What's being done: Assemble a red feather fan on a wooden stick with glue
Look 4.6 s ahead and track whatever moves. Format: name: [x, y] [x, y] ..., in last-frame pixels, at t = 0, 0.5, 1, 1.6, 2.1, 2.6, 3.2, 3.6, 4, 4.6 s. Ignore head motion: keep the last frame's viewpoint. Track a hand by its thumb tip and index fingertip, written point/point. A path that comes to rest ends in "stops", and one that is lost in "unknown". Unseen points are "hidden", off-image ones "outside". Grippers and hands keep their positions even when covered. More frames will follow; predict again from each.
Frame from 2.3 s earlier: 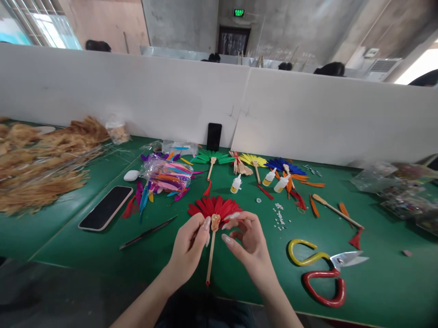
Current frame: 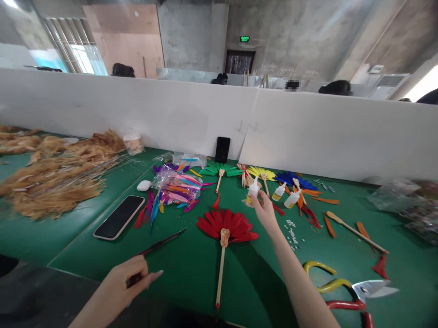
small glue bottle with a yellow label: [253, 192] [239, 216] [248, 229] [244, 220] [244, 220] [245, 221] [245, 230] [240, 220] [248, 217] [250, 197]
left hand: [159, 272]/[140, 290] [149, 294]/[146, 303] [170, 282]/[159, 297] [213, 225]/[203, 241] [234, 211]/[230, 223] [236, 227]/[234, 235] [238, 233]/[245, 224] [234, 228]/[236, 217] [220, 203]/[223, 205] [230, 206]/[228, 198]
right hand: [249, 194]/[249, 192] [243, 212]/[237, 212] [252, 221]/[253, 223] [245, 215]/[246, 214] [248, 215]/[248, 213] [249, 216]/[247, 215] [245, 223]/[243, 213] [232, 225]/[234, 210] [244, 217]/[242, 212] [262, 191]/[252, 198]

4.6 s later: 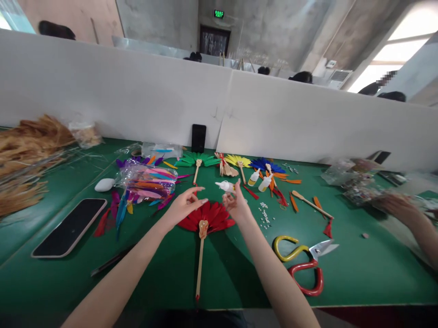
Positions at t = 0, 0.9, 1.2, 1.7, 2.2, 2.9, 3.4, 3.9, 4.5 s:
small glue bottle with a yellow label: [227, 188] [218, 183] [216, 184] stops
left hand: [207, 199]/[205, 191] [224, 185]/[216, 187] [222, 189]/[214, 183] [202, 197]/[200, 188] [186, 220]/[186, 216] [189, 209]/[187, 221] [203, 210]/[207, 213] [207, 215]/[210, 216] [201, 211]/[207, 203]
right hand: [238, 180]/[229, 188] [260, 207]/[266, 211] [263, 206]/[264, 211] [265, 204]/[269, 214] [213, 219]/[215, 230] [210, 214]/[215, 229] [215, 214]/[219, 230] stops

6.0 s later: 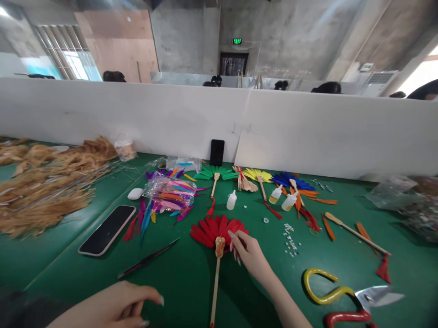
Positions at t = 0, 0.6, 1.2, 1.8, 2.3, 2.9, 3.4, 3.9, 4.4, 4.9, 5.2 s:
right hand: [230, 232]/[233, 249] [226, 243]/[228, 259] [227, 241]/[232, 257] [233, 235]/[230, 252] [233, 234]/[232, 249] [234, 235]/[233, 255] [231, 237]/[229, 255] [225, 244]/[226, 257] [224, 251]/[225, 260] [224, 254]/[229, 263] [228, 242]/[230, 255]

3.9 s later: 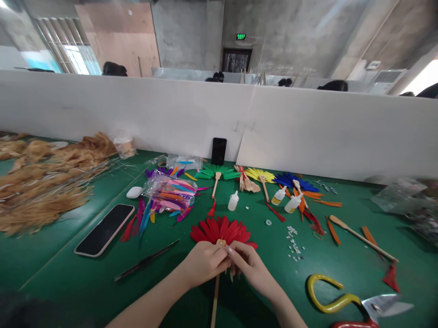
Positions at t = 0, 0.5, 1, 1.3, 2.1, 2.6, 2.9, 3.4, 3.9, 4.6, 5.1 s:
left hand: [231, 258]/[226, 259] [232, 261]/[223, 260] [236, 272]/[220, 265] [232, 262]/[220, 263] [220, 241]/[212, 251] [207, 224]/[201, 237] [207, 224]/[200, 237] [208, 225]/[198, 237] [206, 224]/[198, 236] [209, 225]/[198, 237] [217, 264]/[204, 274]
right hand: [227, 248]/[227, 262] [225, 256]/[226, 265] [225, 260]/[231, 269] [230, 246]/[231, 260] [232, 240]/[235, 256] [224, 243]/[228, 249] [221, 246]/[225, 250] [221, 244]/[226, 249] [226, 242]/[231, 250] [225, 245]/[233, 254] [227, 243]/[236, 253]

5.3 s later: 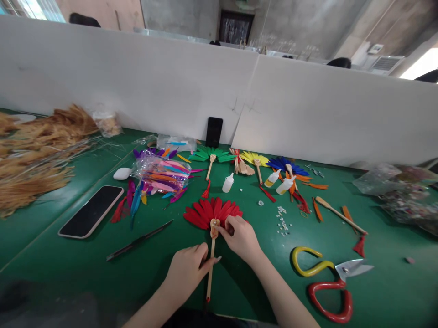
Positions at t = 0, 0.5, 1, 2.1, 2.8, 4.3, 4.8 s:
red feather fan on a wooden stick: [215, 226] [215, 226] [215, 226] [215, 226] [215, 226] [227, 220] [229, 222]
left hand: [215, 259]/[202, 266] [215, 258]/[203, 264] [215, 258]/[203, 265] [192, 229]/[190, 231] [214, 257]/[198, 260] [214, 254]/[215, 266] [218, 256]/[218, 268]
right hand: [220, 226]/[229, 233] [219, 225]/[227, 231] [220, 222]/[229, 230] [231, 224]/[229, 224] [271, 221]/[279, 235] [226, 233]/[217, 228] [228, 235]/[220, 232]

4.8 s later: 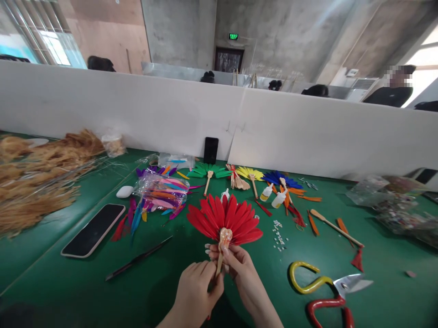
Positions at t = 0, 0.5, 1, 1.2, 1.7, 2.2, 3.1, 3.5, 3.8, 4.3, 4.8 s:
red feather fan on a wooden stick: [225, 236] [226, 237] [230, 235] [228, 237] [226, 240] [226, 240] [222, 228] [212, 225] [208, 227] stops
left hand: [215, 271]/[215, 283] [215, 271]/[215, 284] [188, 238]/[187, 254] [185, 209]/[187, 219] [198, 207]/[194, 217] [188, 202]/[192, 215] [219, 261]/[217, 275] [220, 260]/[215, 275] [215, 258]/[210, 276] stops
right hand: [223, 248]/[216, 246] [223, 249]/[218, 248] [228, 247]/[222, 246] [227, 250]/[221, 249] [223, 252]/[218, 253] [224, 251]/[219, 252] [222, 238]/[218, 237] [228, 247]/[222, 237] [271, 229]/[275, 237] [267, 228]/[271, 235] [269, 227]/[271, 234]

